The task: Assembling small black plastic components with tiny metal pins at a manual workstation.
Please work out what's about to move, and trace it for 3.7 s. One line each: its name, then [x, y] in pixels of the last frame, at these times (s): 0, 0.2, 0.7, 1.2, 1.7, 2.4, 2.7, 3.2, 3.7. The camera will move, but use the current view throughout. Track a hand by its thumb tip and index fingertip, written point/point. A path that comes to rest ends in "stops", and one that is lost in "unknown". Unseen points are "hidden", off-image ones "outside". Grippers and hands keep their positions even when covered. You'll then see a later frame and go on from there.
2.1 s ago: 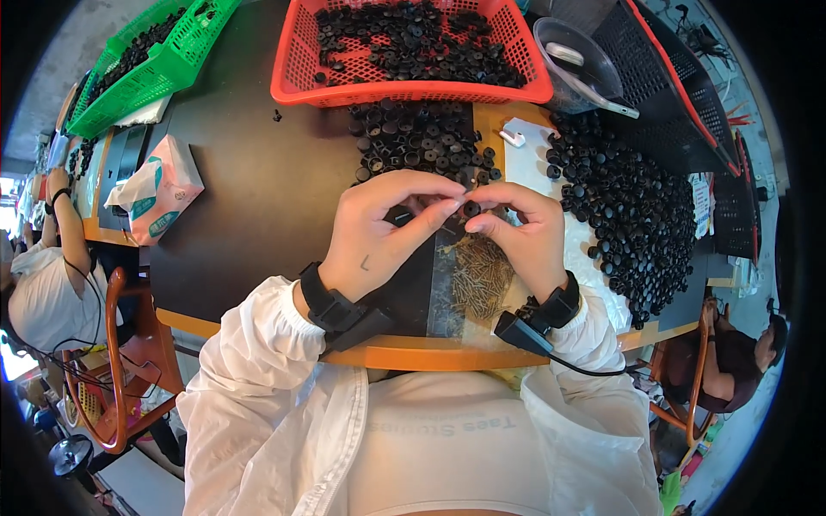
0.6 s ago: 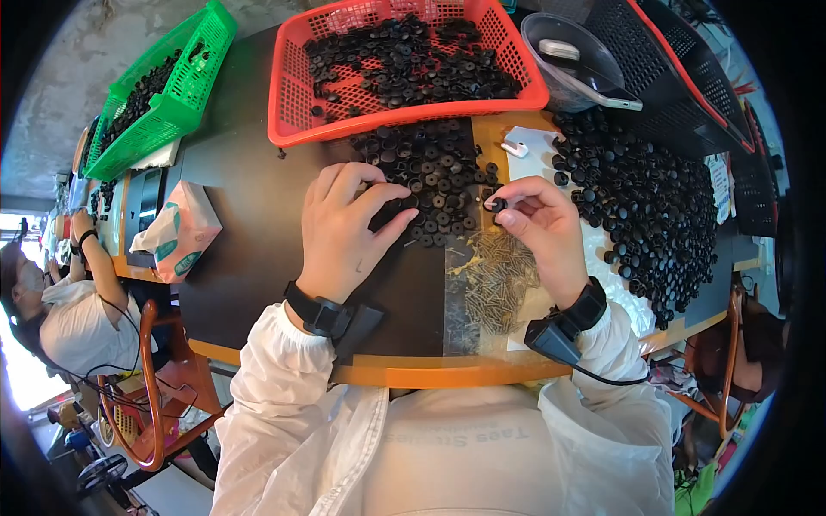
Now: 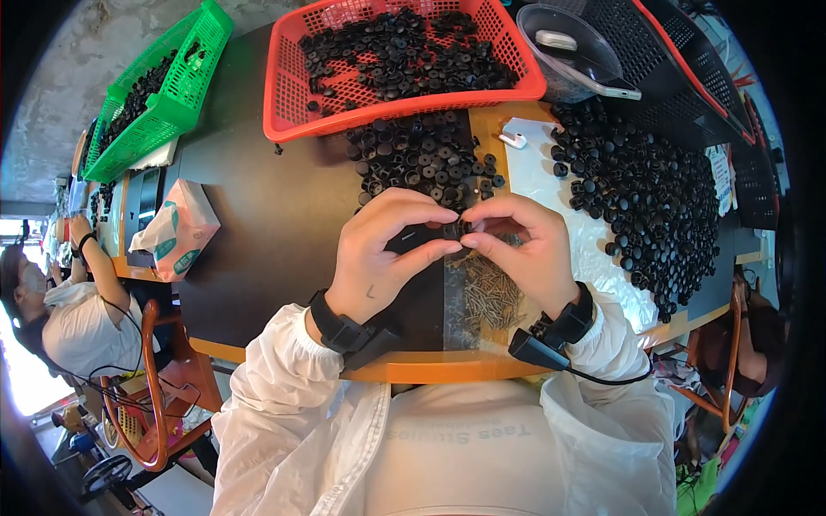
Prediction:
black plastic cap: [463, 228] [462, 232] [464, 234] [463, 238] [471, 242] [480, 264] [478, 263] hidden hidden
black plastic disc with hole: [450, 231] [449, 235] [452, 238] [450, 240] [460, 244] [475, 267] [472, 265] hidden hidden
left hand: [449, 250]/[444, 214] [448, 248]/[446, 216] [449, 250]/[447, 218] [450, 254]/[448, 222] [460, 257]/[457, 229] [474, 278]/[482, 260] [475, 287]/[479, 270] [476, 283]/[490, 277] [474, 269]/[496, 280]
right hand: [469, 241]/[468, 217] [469, 245]/[467, 220] [470, 244]/[470, 219] [469, 251]/[469, 226] [475, 250]/[468, 218] [483, 277]/[476, 262] [494, 266]/[487, 254] [499, 273]/[483, 257] [497, 271]/[496, 265]

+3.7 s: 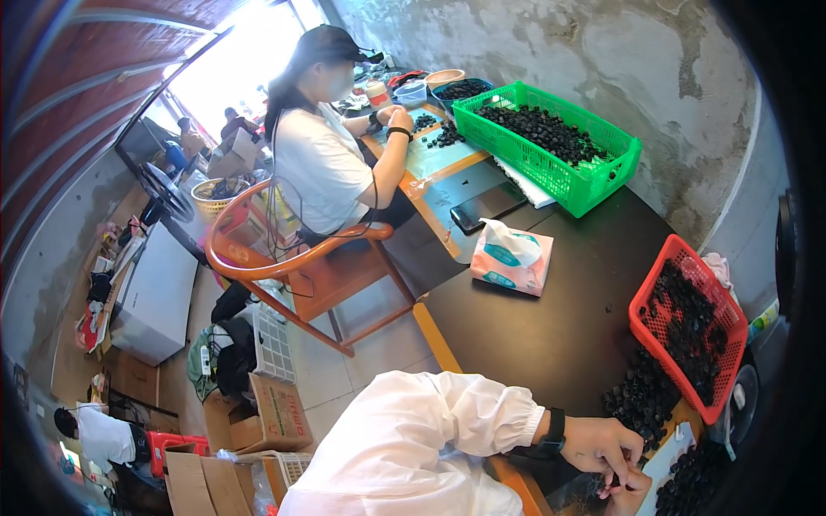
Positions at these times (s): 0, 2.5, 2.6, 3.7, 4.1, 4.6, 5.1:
left hand: [610, 472]/[617, 485] [625, 406]/[635, 404] [626, 404]/[636, 404] [605, 452]/[620, 452] [612, 457]/[624, 452] [609, 459]/[621, 456] [609, 451]/[635, 435]
right hand: [618, 482]/[609, 481] [688, 498]/[700, 488] unknown

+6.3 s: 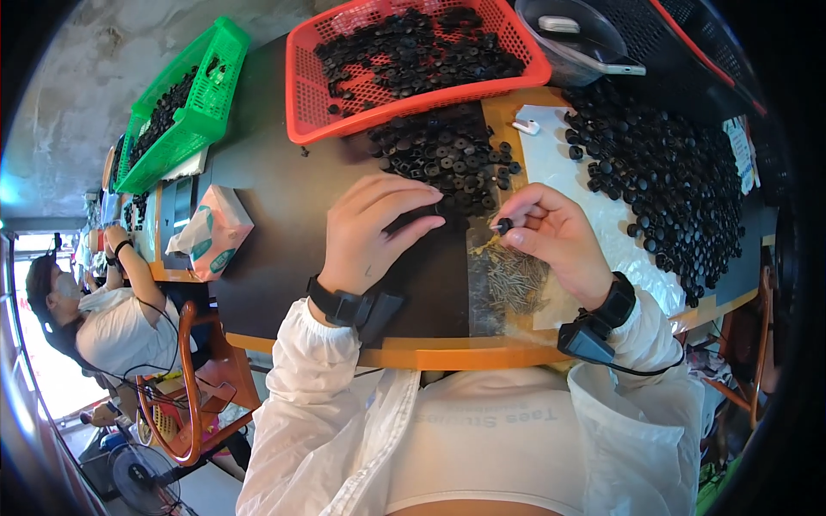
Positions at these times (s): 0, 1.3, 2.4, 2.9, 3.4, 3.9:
black plastic cap: [503, 226] [489, 242] [491, 242] [491, 259] hidden hidden
black plastic disc with hole: hidden [476, 243] [479, 241] [483, 260] hidden hidden
left hand: [436, 225]/[431, 199] [475, 258]/[476, 227] [481, 256]/[473, 224] [488, 272]/[483, 238] [487, 266]/[480, 259] [473, 277]/[467, 232]
right hand: [508, 238]/[503, 212] [491, 254]/[491, 231] [499, 257]/[492, 228] [495, 269]/[477, 245] [496, 270]/[483, 254] [656, 165]/[655, 143]

